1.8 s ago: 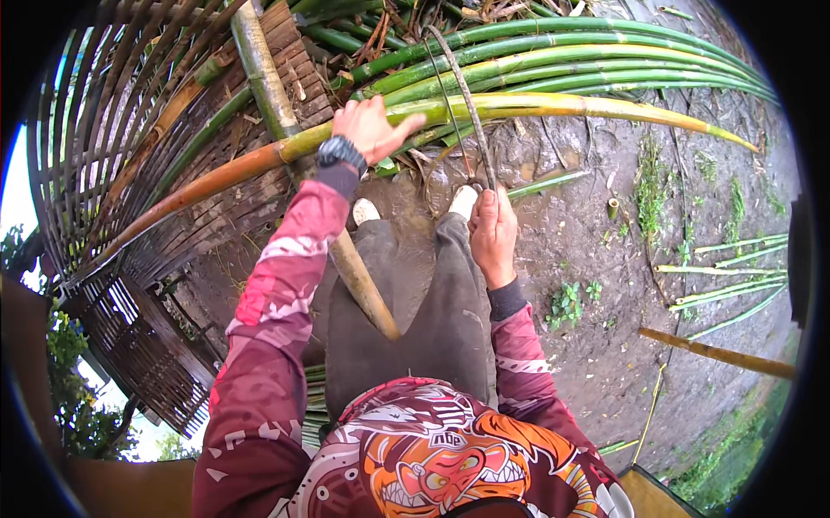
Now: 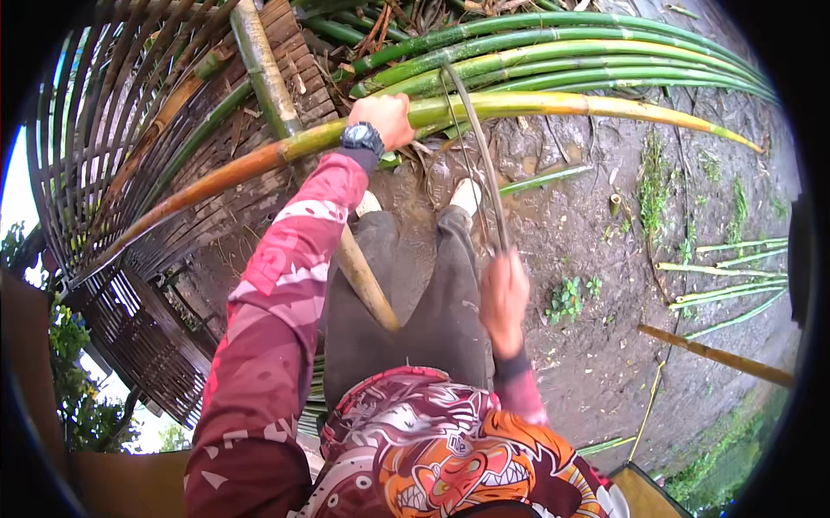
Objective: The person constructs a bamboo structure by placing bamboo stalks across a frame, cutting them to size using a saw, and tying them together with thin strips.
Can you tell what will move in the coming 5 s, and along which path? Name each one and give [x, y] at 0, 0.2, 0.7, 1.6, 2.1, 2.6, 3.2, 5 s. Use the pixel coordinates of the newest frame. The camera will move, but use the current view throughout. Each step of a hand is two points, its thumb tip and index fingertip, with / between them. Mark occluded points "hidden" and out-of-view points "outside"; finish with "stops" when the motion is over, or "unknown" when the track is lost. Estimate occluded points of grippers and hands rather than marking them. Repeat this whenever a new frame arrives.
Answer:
metal bow saw: [480, 155] [467, 56] [463, 75] [515, 110] [263, 75] [244, 77] stops
orange-green bamboo pole: [266, 158] [285, 149] [275, 147] [263, 153] [269, 170] [226, 193] [296, 328] hidden
yellow-green bamboo pole: [610, 106] [623, 112] [621, 104] [624, 90] [579, 126] stops
left hand: [408, 132]/[395, 116] [424, 123]/[412, 108] [417, 116]/[403, 96] [410, 110]/[392, 88] [428, 113]/[432, 91] [274, 172]/[270, 153] [389, 236]/[380, 240] [354, 281]/[343, 264]
right hand: [494, 256]/[491, 245] [476, 142]/[474, 132] [477, 122]/[470, 136] [508, 197]/[508, 196] [321, 91]/[331, 66] [371, 111]/[339, 80] [549, 130]/[526, 98] [440, 264]/[439, 269]

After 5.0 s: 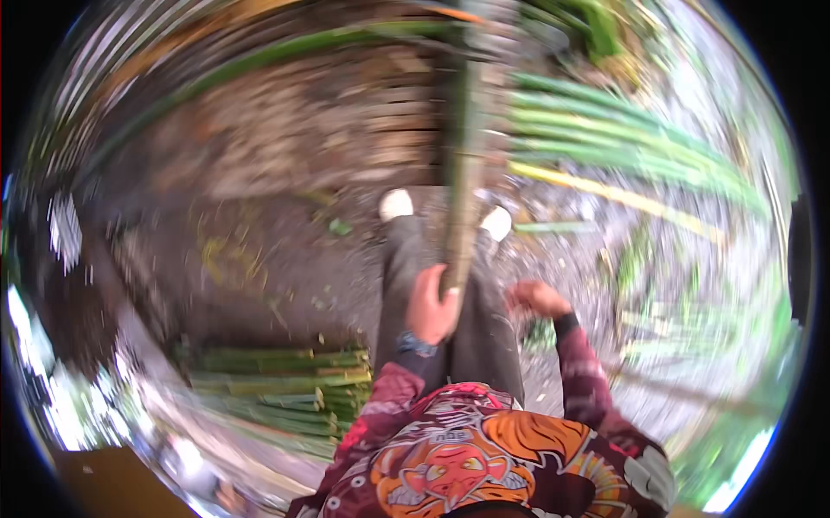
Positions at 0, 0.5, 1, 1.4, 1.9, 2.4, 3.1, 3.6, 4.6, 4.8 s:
metal bow saw: [447, 28] [447, 28] [447, 28] [447, 28] [447, 28] [447, 28] [447, 28] [447, 28] [447, 19] outside
yellow-green bamboo pole: [622, 197] [599, 197] [634, 244] [586, 247] [395, 216] [313, 162] [285, 141] [285, 123] [381, 77] [390, 54]
left hand: [454, 289]/[443, 267] [458, 284]/[455, 255] [591, 262]/[598, 240] [522, 252]/[524, 229] [253, 263]/[249, 235] [347, 240]/[328, 207] [202, 137]/[208, 134] [222, 106]/[230, 111] [340, 89]/[353, 58] [339, 66]/[354, 39]
right hand: [515, 288]/[508, 292] [546, 176]/[536, 183] [566, 241]/[556, 236] [526, 283]/[531, 275] [623, 216]/[624, 193] [425, 190]/[413, 158] [566, 212]/[568, 167] [547, 173]/[558, 144] [519, 57]/[533, 35] [533, 23]/[557, 22]

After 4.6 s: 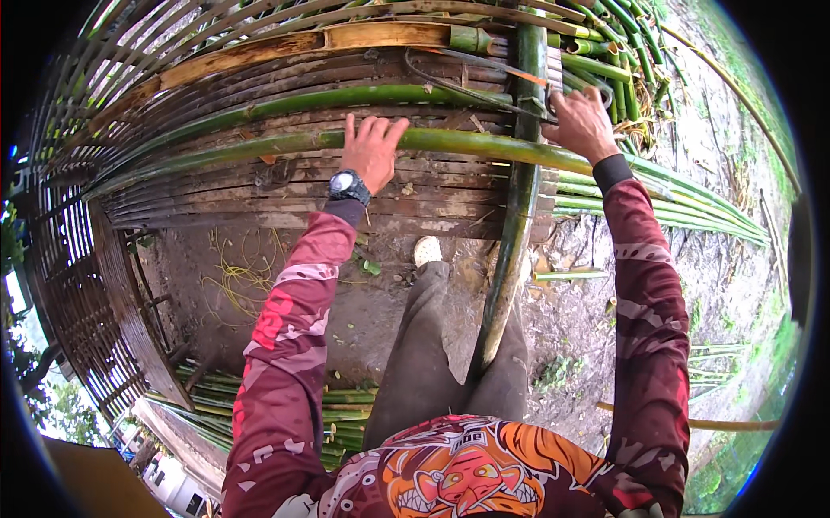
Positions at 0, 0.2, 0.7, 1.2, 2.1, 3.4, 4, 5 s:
metal bow saw: [477, 83] [500, 71] [583, 155] [531, 156] [599, 172] [626, 160] [626, 171] [630, 201]
yellow-green bamboo pole: [421, 139] [431, 117] [447, 101] [448, 107] [492, 157] [522, 172] [518, 173] [515, 171]
left hand: [383, 148]/[399, 120] [385, 126]/[401, 101] [500, 107]/[483, 92] [507, 109]/[486, 108] [549, 182]/[549, 158] [572, 189]/[564, 175] stops
right hand: [545, 125]/[558, 105] [567, 102]/[587, 102] [584, 258]/[559, 256] [538, 253]/[526, 261] [598, 258]/[583, 268] [618, 232]/[617, 225] [626, 235]/[625, 224] [629, 272]/[623, 267]

